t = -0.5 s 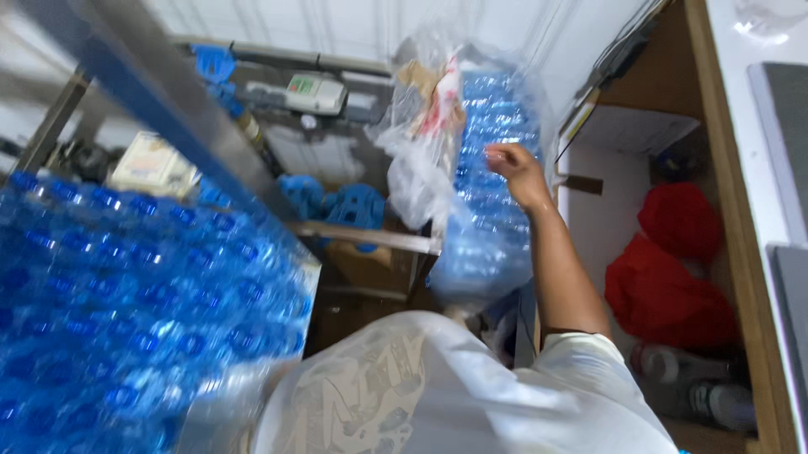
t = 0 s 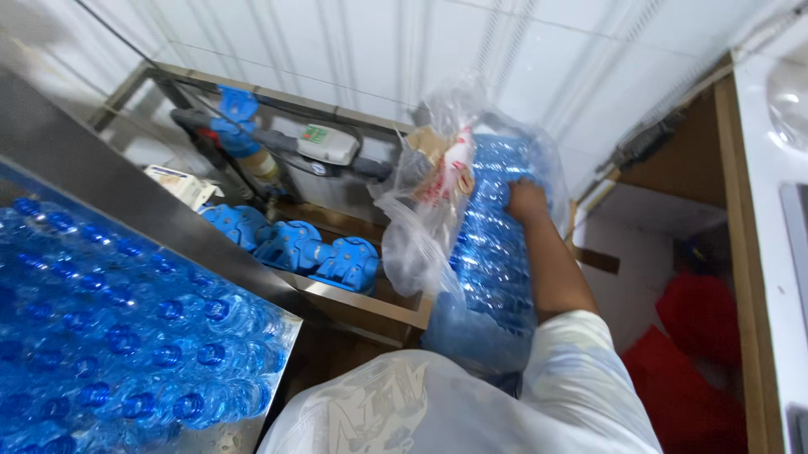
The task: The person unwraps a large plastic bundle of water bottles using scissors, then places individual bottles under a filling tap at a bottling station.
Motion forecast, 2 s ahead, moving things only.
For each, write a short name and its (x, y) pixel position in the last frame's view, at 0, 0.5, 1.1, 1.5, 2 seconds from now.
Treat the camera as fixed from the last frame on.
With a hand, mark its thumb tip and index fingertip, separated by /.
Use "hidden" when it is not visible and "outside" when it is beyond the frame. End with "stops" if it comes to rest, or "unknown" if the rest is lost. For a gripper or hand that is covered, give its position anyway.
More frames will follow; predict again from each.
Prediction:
clear plastic bottle with blue neck: hidden (489, 163) outside outside outside
right hand: (495, 209)/(503, 182) (470, 188)/(511, 145) outside outside outside

